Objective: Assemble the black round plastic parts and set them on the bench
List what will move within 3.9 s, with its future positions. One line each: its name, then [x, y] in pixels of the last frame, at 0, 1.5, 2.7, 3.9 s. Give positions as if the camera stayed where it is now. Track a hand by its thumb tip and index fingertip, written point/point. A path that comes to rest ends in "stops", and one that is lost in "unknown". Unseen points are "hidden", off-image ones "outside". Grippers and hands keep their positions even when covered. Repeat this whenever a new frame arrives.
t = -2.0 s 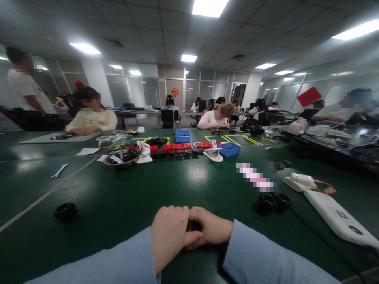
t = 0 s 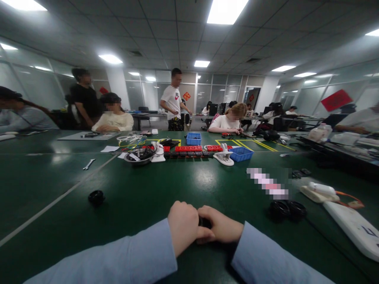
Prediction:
black cylindrical plastic body: [204, 224] [202, 224] [200, 231] [203, 225]
left hand: [216, 231]/[192, 223] [205, 235]/[195, 217] [198, 242]/[210, 229] [216, 240]/[205, 217]

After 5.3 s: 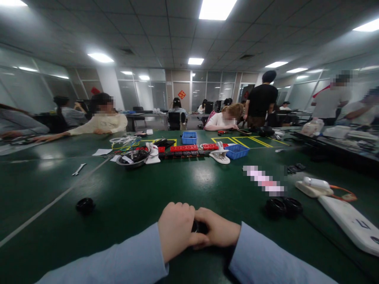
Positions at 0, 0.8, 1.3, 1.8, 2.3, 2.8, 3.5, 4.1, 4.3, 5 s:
black cylindrical plastic body: [198, 228] [194, 236] [198, 231] [195, 228] [193, 225] [194, 236] [191, 230] [184, 237] [180, 234] [184, 234]
black round plastic ring cap: [195, 226] [192, 232] [195, 228] [195, 230] [194, 231] [193, 233] [191, 226] [188, 235] [189, 234] [191, 232]
left hand: [210, 236]/[189, 221] [187, 240]/[203, 230] [197, 248]/[195, 224] [206, 231]/[190, 223] [211, 232]/[192, 217] [187, 239]/[208, 231] [186, 241]/[189, 202] [193, 253]/[192, 231] [189, 257]/[195, 230] unknown
right hand: [194, 252]/[188, 230] [194, 253]/[186, 230] [194, 252]/[185, 229] [193, 252]/[189, 233] [193, 252]/[188, 230] [194, 251]/[188, 232] [190, 227]/[190, 204] [185, 247]/[178, 231] [197, 249]/[181, 255] [193, 234]/[182, 221]

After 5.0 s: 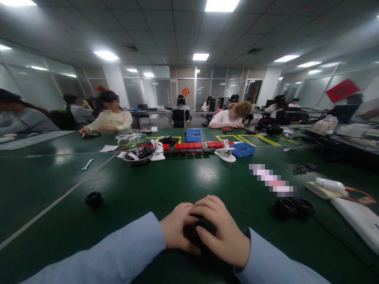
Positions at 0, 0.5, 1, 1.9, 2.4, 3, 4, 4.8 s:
black round plastic ring cap: [197, 230] [198, 228] [201, 241] [202, 229] [200, 238] hidden [199, 225] hidden
right hand: [199, 231]/[188, 218] [195, 236]/[193, 224] [203, 249]/[193, 261] [193, 239]/[195, 222] [202, 248]/[188, 241] [204, 253]/[197, 270] [195, 234]/[195, 221] [202, 249]/[203, 266]

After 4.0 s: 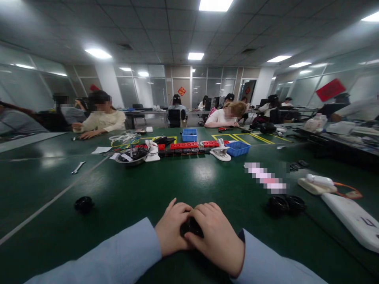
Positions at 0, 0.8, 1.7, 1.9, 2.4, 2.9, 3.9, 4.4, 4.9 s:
black cylindrical plastic body: [188, 230] [182, 235] [188, 232] [189, 228] [187, 231] [180, 234] [188, 228] [186, 228] [181, 232]
left hand: [193, 243]/[198, 221] [189, 259]/[199, 234] [197, 250]/[202, 220] [197, 242]/[198, 220] [192, 246]/[199, 220] [189, 260]/[201, 228] [197, 246]/[196, 222] [192, 242]/[197, 219] [190, 253]/[200, 225]
right hand: [189, 236]/[189, 222] [196, 252]/[197, 269] [202, 232]/[186, 225] [189, 231]/[187, 210] [197, 239]/[182, 232] [197, 250]/[194, 267] [192, 227]/[190, 211] [194, 237]/[182, 222] [197, 248]/[187, 261]

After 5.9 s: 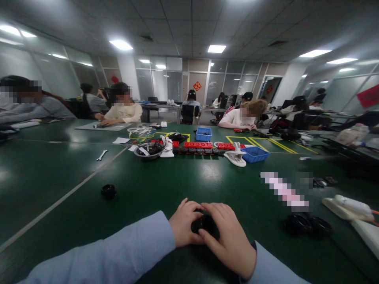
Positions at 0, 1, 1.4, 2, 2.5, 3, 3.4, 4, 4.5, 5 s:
black cylindrical plastic body: [200, 227] [191, 222] [191, 224] [201, 226] [196, 222] [193, 222] [191, 223] [191, 223] [196, 222] [194, 224]
black round plastic ring cap: [207, 224] hidden hidden [207, 215] [203, 217] [202, 226] [202, 224] [203, 222] [204, 220] [204, 225]
left hand: [207, 244]/[208, 221] [198, 239]/[204, 221] [199, 243]/[204, 222] [204, 241]/[207, 216] [199, 232]/[202, 216] [201, 237]/[204, 218] [201, 239]/[205, 221] [202, 238]/[205, 217] [199, 234]/[204, 219] [199, 236]/[206, 219]
right hand: [203, 231]/[200, 211] [206, 237]/[194, 231] [204, 233]/[199, 241] [203, 225]/[200, 203] [198, 221]/[198, 210] [208, 233]/[196, 228] [206, 231]/[200, 238] [208, 227]/[196, 227] [197, 225]/[203, 216] [208, 233]/[196, 221]

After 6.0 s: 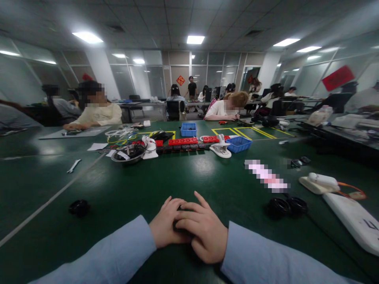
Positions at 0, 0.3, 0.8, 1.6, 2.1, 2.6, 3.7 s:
black cylindrical plastic body: [177, 226] [183, 223] [182, 222] [179, 225] [177, 228] [180, 228] [184, 218]
black round plastic ring cap: [190, 221] [190, 219] [189, 220] [187, 228] [189, 228] [190, 228] [207, 192]
left hand: [190, 240]/[193, 214] [188, 234]/[190, 215] [185, 230]/[189, 216] [187, 238]/[191, 223] [187, 245]/[192, 226] [189, 241]/[195, 215] [185, 228]/[187, 213]
right hand: [193, 238]/[176, 231] [186, 229]/[181, 205] [186, 226]/[184, 214] [195, 238]/[182, 233] [190, 238]/[189, 252] [190, 237]/[177, 220] [204, 197]/[208, 195]

